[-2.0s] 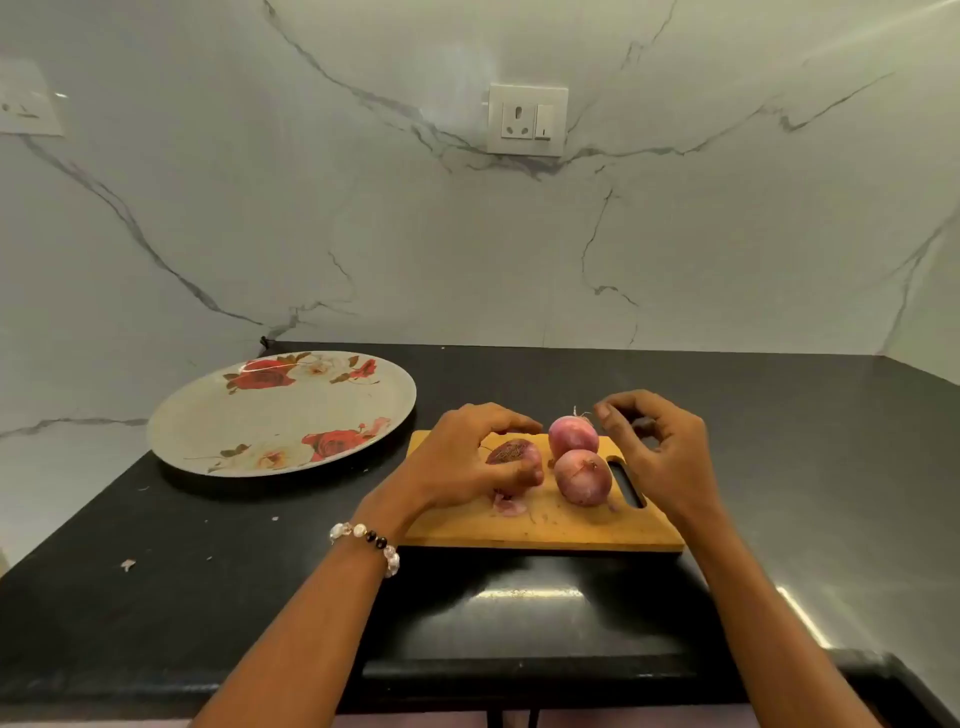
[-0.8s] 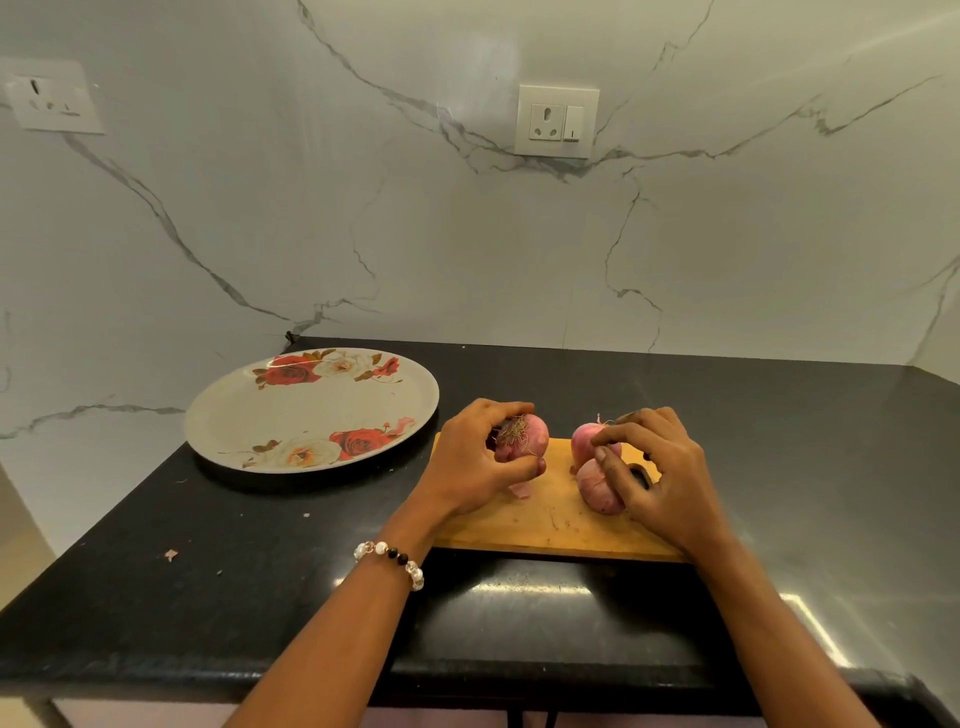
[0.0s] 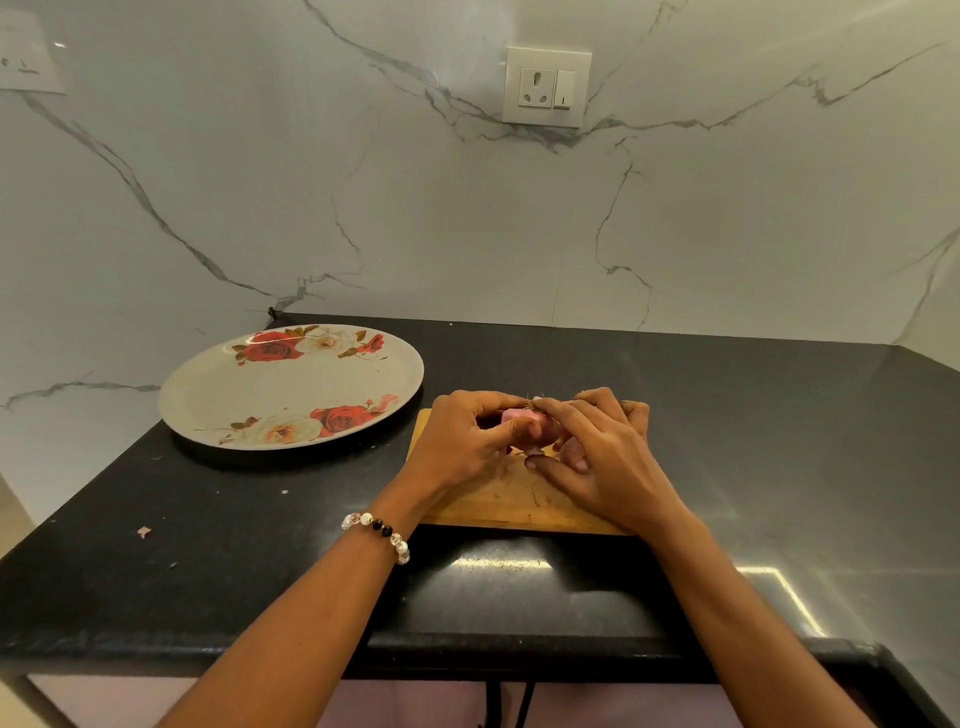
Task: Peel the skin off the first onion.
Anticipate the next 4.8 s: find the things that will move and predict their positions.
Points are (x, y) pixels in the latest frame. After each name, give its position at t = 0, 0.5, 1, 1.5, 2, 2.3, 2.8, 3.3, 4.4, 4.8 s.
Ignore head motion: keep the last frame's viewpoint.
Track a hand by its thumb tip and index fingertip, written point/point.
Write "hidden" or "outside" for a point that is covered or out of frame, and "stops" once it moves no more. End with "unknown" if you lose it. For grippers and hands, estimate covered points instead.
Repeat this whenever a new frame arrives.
red onion: (530, 428) (548, 418) (548, 427) (542, 424) stops
left hand: (535, 419)/(531, 398) (513, 406)/(511, 391) (522, 414)/(526, 397) (510, 402)/(521, 400) (519, 413)/(528, 404) (516, 403)/(523, 398) (515, 412)/(520, 410) (513, 408)/(512, 413) (522, 403)/(526, 392) (522, 415)/(524, 395)
right hand: (532, 453)/(537, 400) (549, 439)/(550, 390) (552, 442)/(546, 391) (549, 434)/(542, 383) (555, 425)/(544, 375) (549, 421)/(542, 378) (555, 425)/(539, 381) (554, 424)/(537, 380) (555, 434)/(539, 384) (548, 430)/(539, 380)

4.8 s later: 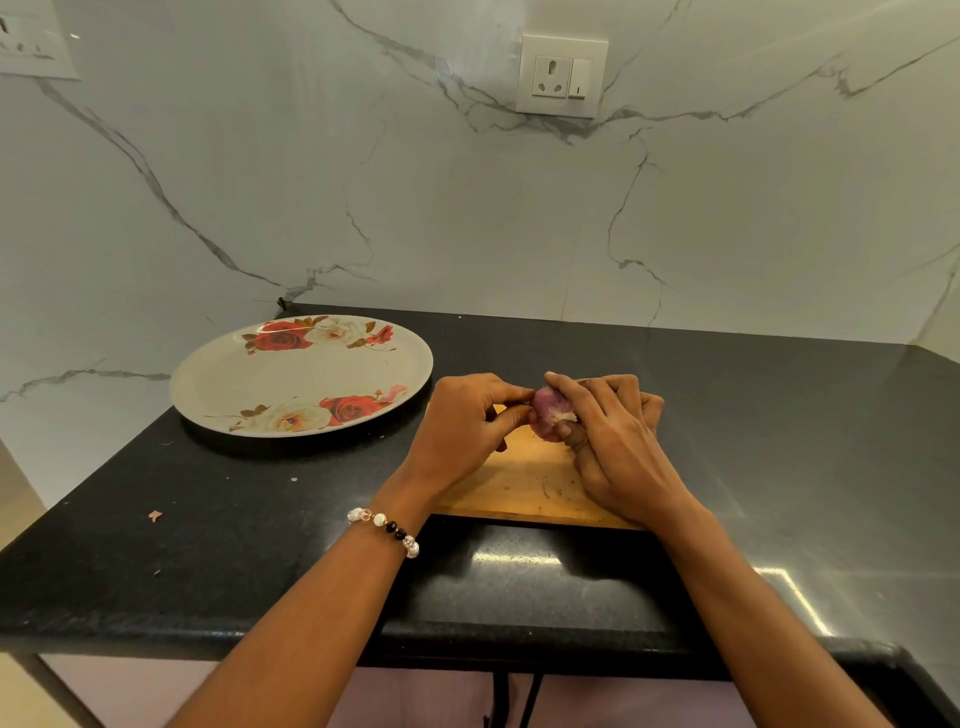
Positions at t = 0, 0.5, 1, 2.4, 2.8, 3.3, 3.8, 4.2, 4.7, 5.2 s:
red onion: (554, 413) (553, 412) (558, 404) (565, 400) stops
left hand: (533, 407)/(535, 387) (527, 396)/(525, 397) (483, 381)/(492, 382) (548, 396)/(545, 380) (533, 400)/(528, 402) (514, 381)/(509, 390) (546, 395)/(548, 368) (553, 404)/(559, 370) (547, 395)/(549, 381) (546, 389)/(543, 379)
right hand: (560, 422)/(551, 372) (560, 420)/(552, 371) (574, 410)/(561, 362) (581, 405)/(564, 365) (580, 404)/(560, 370) (584, 399)/(563, 364) (585, 397)/(564, 364) (571, 405)/(570, 360) (548, 434)/(557, 373) (549, 424)/(562, 365)

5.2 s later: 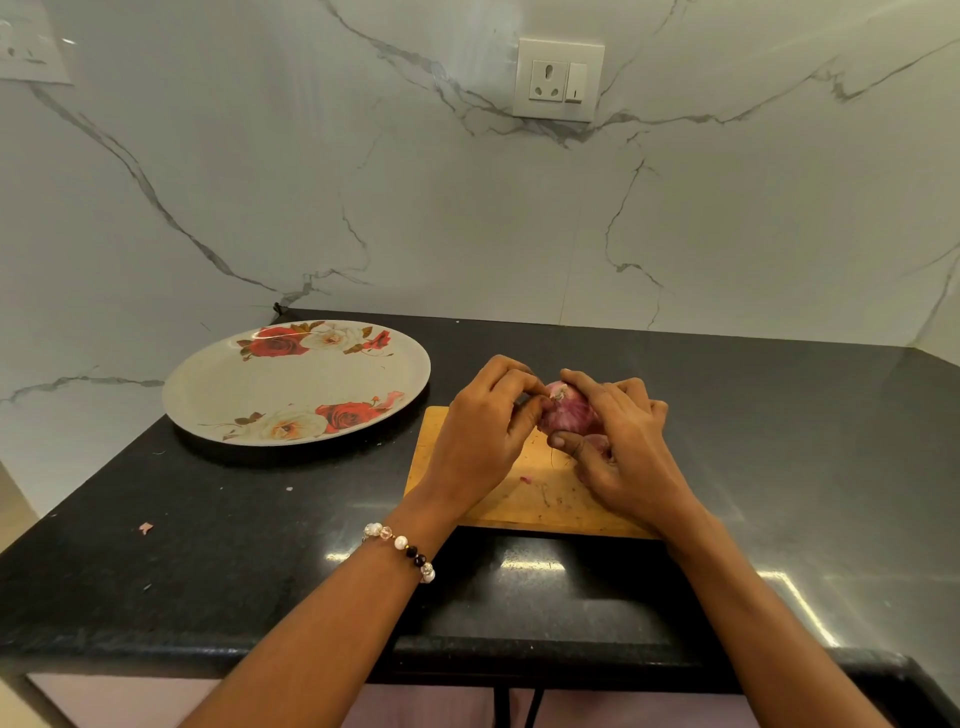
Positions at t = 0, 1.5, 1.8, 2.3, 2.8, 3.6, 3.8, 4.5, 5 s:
red onion: (567, 411) (568, 403) (569, 398) (578, 391) (567, 415) (568, 405) (568, 406) (560, 424) (559, 418)
left hand: (545, 395)/(542, 385) (512, 382)/(518, 386) (499, 372)/(505, 379) (502, 395)/(510, 382) (548, 407)/(550, 390) (506, 369)/(511, 371) (505, 380)/(513, 370) (543, 403)/(545, 393) (535, 400)/(525, 400)
right hand: (549, 430)/(561, 371) (555, 421)/(572, 365) (562, 420)/(575, 361) (582, 399)/(578, 359) (555, 432)/(559, 377) (567, 422)/(568, 366) (567, 422)/(567, 367) (553, 444)/(551, 380) (546, 441)/(546, 379)

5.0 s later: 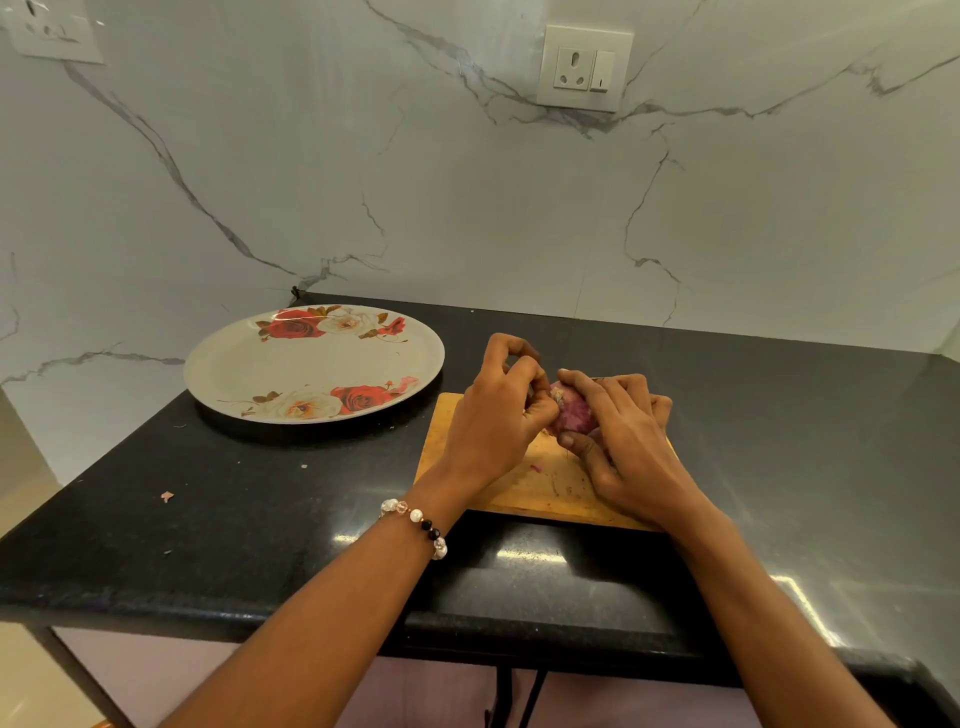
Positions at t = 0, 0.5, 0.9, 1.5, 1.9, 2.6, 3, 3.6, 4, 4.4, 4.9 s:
left hand: (548, 390)/(538, 389) (497, 368)/(497, 367) (553, 390)/(560, 369) (521, 363)/(524, 370) (508, 366)/(505, 369) (560, 393)/(566, 354) (557, 397)/(571, 383) (536, 389)/(554, 388) (551, 399)/(560, 360) (553, 396)/(563, 355) (555, 398)/(565, 384)
right hand: (558, 430)/(561, 369) (571, 422)/(578, 362) (569, 425)/(570, 366) (567, 426)/(570, 363) (563, 432)/(571, 368) (563, 436)/(576, 372) (563, 437)/(588, 349) (564, 433)/(585, 353) (569, 436)/(573, 370) (557, 432)/(573, 360) (563, 430)/(568, 380)

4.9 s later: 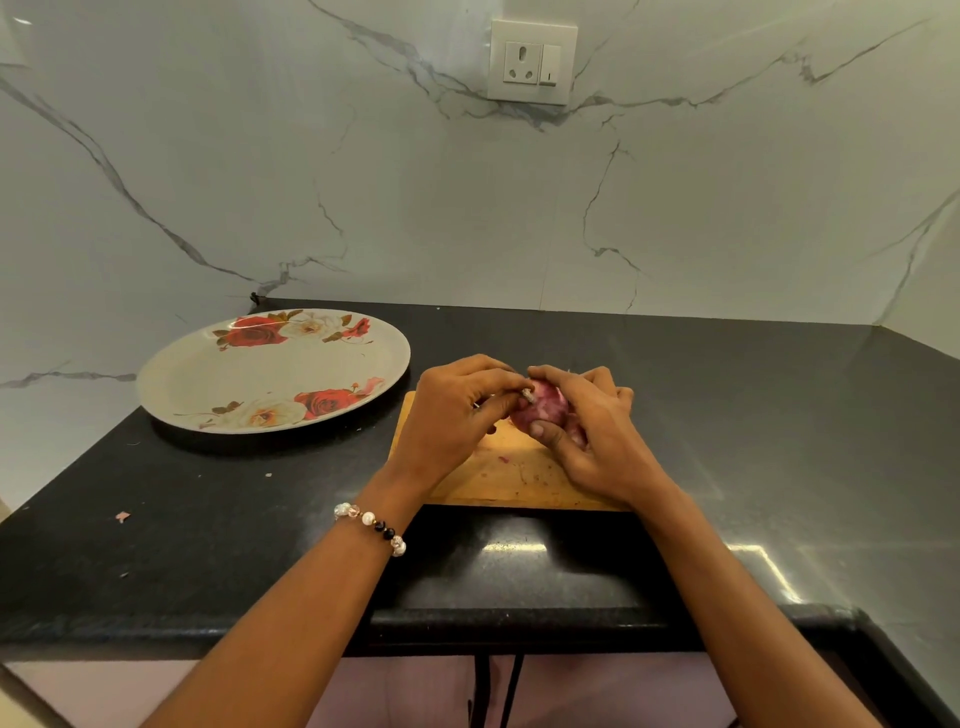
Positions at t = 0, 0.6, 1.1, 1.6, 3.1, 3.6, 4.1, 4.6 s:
red onion: (538, 407) (533, 407) (540, 404) (532, 411) (511, 341) (524, 346) (515, 351) (513, 345)
left hand: (517, 389)/(527, 375) (502, 387)/(513, 381) (515, 386)/(525, 367) (510, 397)/(514, 386) (498, 327)/(498, 319) (517, 340)/(513, 324) (502, 334)/(505, 326) (483, 326)/(496, 325)
right hand: (527, 420)/(531, 370) (529, 415)/(527, 368) (533, 413)/(530, 364) (517, 428)/(526, 373) (502, 347)/(497, 318) (515, 358)/(511, 321) (513, 356)/(504, 326) (513, 353)/(503, 319)

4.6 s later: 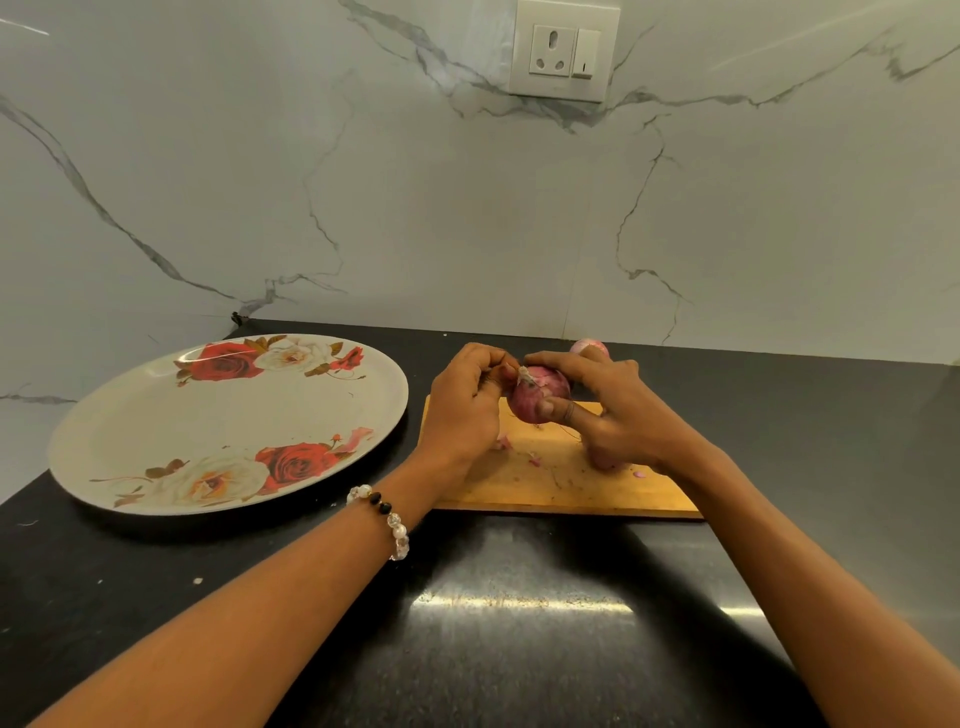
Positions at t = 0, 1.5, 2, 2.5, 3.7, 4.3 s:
red onion: (537, 393) (557, 372) (556, 376) (547, 374) stops
piece of onion skin: (507, 374) (514, 374) (508, 378) (509, 398) (498, 436) (498, 436)
left hand: (499, 368)/(515, 366) (494, 362)/(491, 359) (528, 379)/(518, 340) (511, 370)/(518, 380) (536, 373)/(536, 342) (514, 367)/(513, 342)
right hand: (536, 404)/(524, 359) (551, 395)/(548, 337) (564, 402)/(540, 338) (558, 397)/(537, 338) (565, 380)/(543, 338) (544, 407)/(537, 346)

